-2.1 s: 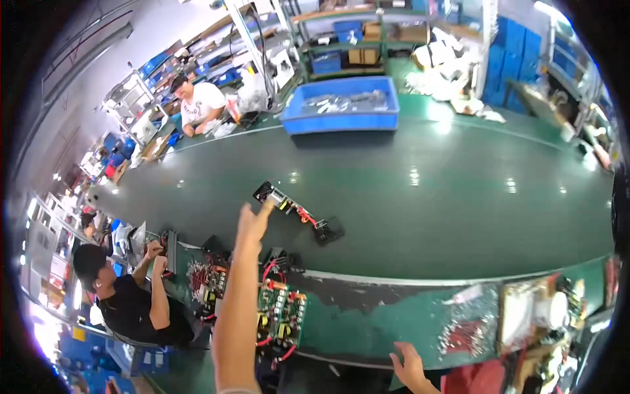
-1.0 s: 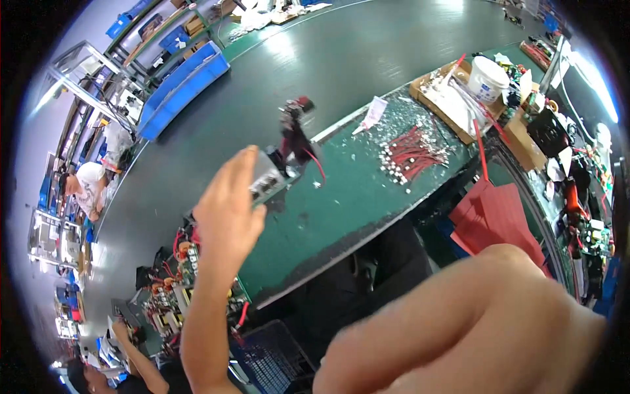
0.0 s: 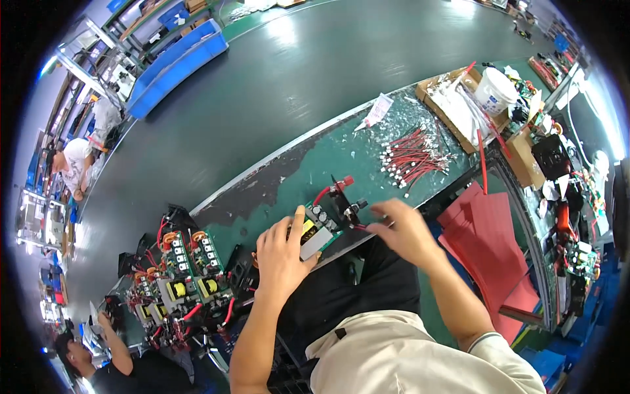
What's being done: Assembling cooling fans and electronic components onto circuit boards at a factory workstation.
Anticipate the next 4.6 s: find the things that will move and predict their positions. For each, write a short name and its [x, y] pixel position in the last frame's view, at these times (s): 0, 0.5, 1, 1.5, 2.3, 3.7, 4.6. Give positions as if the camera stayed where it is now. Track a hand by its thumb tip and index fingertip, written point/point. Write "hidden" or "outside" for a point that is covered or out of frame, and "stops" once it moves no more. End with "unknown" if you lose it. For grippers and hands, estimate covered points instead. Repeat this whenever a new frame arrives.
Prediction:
black end panel with cooling fan: [344, 202] [327, 181] [327, 181] [327, 181] [327, 181] [311, 188] [310, 191]
left hand: [313, 256]/[301, 209] [329, 241]/[318, 219] [338, 238]/[331, 223] [340, 238]/[320, 226] [316, 197]/[324, 159] [303, 223]/[294, 196] [298, 223]/[293, 197]
right hand: [375, 224]/[374, 210] [351, 217]/[347, 211] [346, 231]/[344, 225] [348, 234]/[343, 230] [348, 222]/[345, 227] [338, 213]/[336, 205] [336, 209]/[337, 206]

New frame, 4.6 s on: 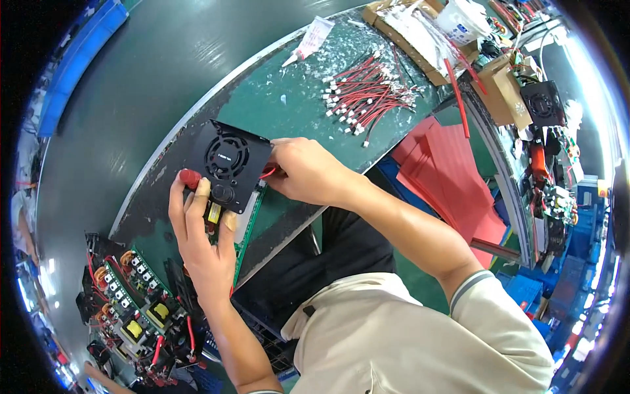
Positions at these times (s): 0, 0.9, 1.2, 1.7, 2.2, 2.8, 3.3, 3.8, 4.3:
black end panel with cooling fan: [228, 163] [230, 159] [231, 159] [230, 161] [230, 157] [224, 142] [220, 142] stops
white glue tube: [312, 39] [312, 39] [312, 39] [312, 39] [312, 39] [313, 42] [337, 148] [300, 172] [301, 173]
left hand: [224, 213]/[206, 181] [228, 207]/[208, 180] [228, 208]/[207, 179] [227, 209]/[207, 182] [229, 205]/[205, 178] [250, 197]/[205, 163] [250, 194]/[201, 162] stops
right hand: [270, 177]/[271, 171] [274, 179]/[270, 168] [273, 177]/[277, 168] [270, 178]/[274, 168] [269, 178]/[280, 169] [315, 41]/[324, 37] [321, 141]/[316, 137] [292, 163]/[288, 149] [292, 164]/[287, 151]

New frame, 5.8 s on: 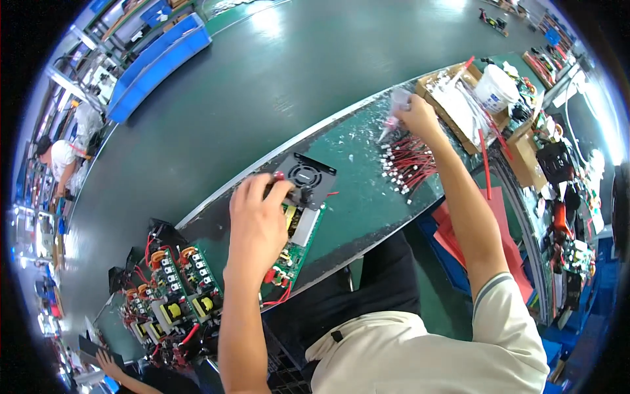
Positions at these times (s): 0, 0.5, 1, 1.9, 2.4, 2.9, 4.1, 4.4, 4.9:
green circuit board with heat sink: [295, 238] [272, 248] [218, 288] [268, 228] [261, 229] stops
black end panel with cooling fan: [305, 179] [299, 174] [159, 159] [217, 241] [210, 249] stops
black end panel with sockets: [238, 292] [238, 292] [318, 261] [326, 169] [350, 195] [356, 185] [330, 177] stops
red and black wire with white connectors: hidden hidden hidden hidden hidden hidden [379, 149] [325, 220] [310, 211]
left hand: [274, 209]/[285, 184] [281, 180]/[287, 172] [146, 183]/[134, 188] [212, 247]/[208, 253] [143, 278]/[133, 246] [215, 392]/[206, 350] [317, 242]/[307, 223] [314, 223]/[308, 204] [273, 238]/[267, 224]
right hand: [397, 111]/[406, 106] [319, 313]/[310, 282] [334, 298]/[320, 273] [362, 175]/[353, 163] [367, 183]/[360, 170] [373, 185]/[367, 170] [382, 152]/[381, 146] [347, 226]/[335, 218] [306, 221]/[298, 213]

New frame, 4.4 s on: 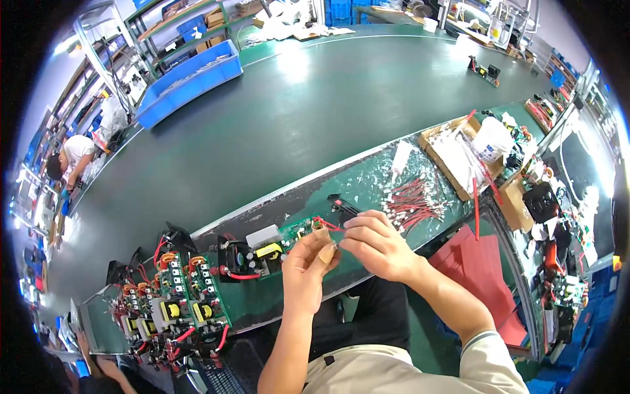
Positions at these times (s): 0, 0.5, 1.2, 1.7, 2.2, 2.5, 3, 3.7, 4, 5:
red and black wire with white connectors: [338, 246] [325, 238] [303, 232] [302, 233] [294, 233] [292, 229] [286, 231] [271, 240] [270, 239] [293, 252]
left hand: [328, 247]/[324, 231] [289, 256]/[285, 244] [296, 281]/[285, 260] [288, 282]/[284, 262] [278, 253]/[274, 234] [278, 244]/[276, 236] [279, 244]/[280, 226] [273, 238]/[276, 229] [272, 236]/[272, 228] [297, 256]/[300, 243]
right hand: [356, 253]/[347, 244] [321, 245]/[315, 238] [297, 241]/[297, 237] [295, 242]/[295, 238] [292, 243]/[292, 238] [293, 239]/[292, 234] [291, 243]/[293, 237] [309, 245]/[291, 243] [309, 249]/[297, 243] [312, 250]/[307, 248]

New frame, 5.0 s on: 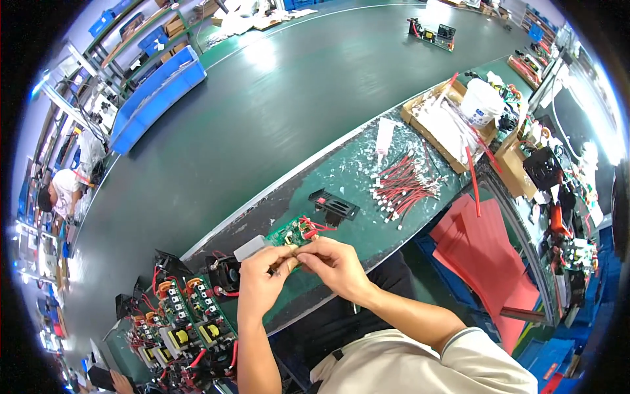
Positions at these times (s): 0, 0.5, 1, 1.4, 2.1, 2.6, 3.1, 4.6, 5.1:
black end panel with sockets: [335, 207] [335, 207] [319, 203] [324, 184] [335, 195] [327, 198] [332, 180] stops
red and black wire with white connectors: [283, 260] [296, 270] [282, 265] [276, 257] [284, 258] [274, 263] [278, 257] [285, 254] [284, 255]
left hand: [289, 262]/[290, 248] [297, 270]/[302, 261] [296, 263]/[296, 255] [291, 250]/[289, 244] [294, 252]/[293, 245] [289, 253]/[286, 246] [295, 247]/[293, 242] stops
right hand: [302, 256]/[297, 253] [312, 266]/[312, 268] [306, 214]/[316, 197] [324, 198]/[327, 197] [343, 211]/[344, 180] [328, 213]/[326, 156] [339, 178]/[333, 161] [343, 201]/[339, 183] [343, 204]/[342, 183]

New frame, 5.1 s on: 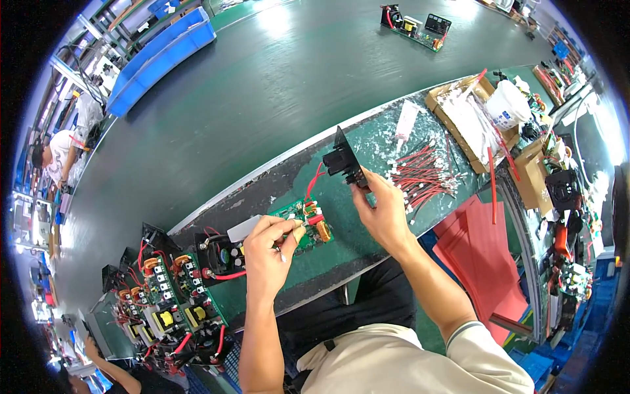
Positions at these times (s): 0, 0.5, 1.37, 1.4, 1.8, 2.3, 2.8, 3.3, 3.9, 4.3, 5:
black end panel with sockets: [345, 160] [347, 160] [334, 176] [334, 173] [347, 165] [373, 184] [362, 188] [346, 174] [330, 174] [319, 179] [321, 180]
red and black wire with white connectors: [283, 240] [283, 240] [289, 252] [289, 252] [289, 252] [289, 252] [289, 252] [296, 233] [308, 219] [309, 220] [313, 210]
left hand: [298, 231]/[297, 222] [297, 233]/[296, 224] [312, 182]/[321, 155] [316, 180]/[326, 152] [327, 157]/[335, 147] [362, 184]/[384, 164] [256, 273]/[257, 243] [293, 238]/[299, 225] [313, 221]/[318, 210] [309, 223]/[313, 213] [304, 218]/[310, 206]
right hand: [355, 188]/[356, 165] [348, 191]/[360, 161] [358, 189]/[355, 183] [358, 190]/[353, 184] [355, 185]/[352, 150] [358, 189]/[358, 182] [371, 199]/[369, 178] [345, 198]/[341, 193] [333, 204]/[333, 180] [323, 215]/[324, 182] [328, 213]/[325, 190]

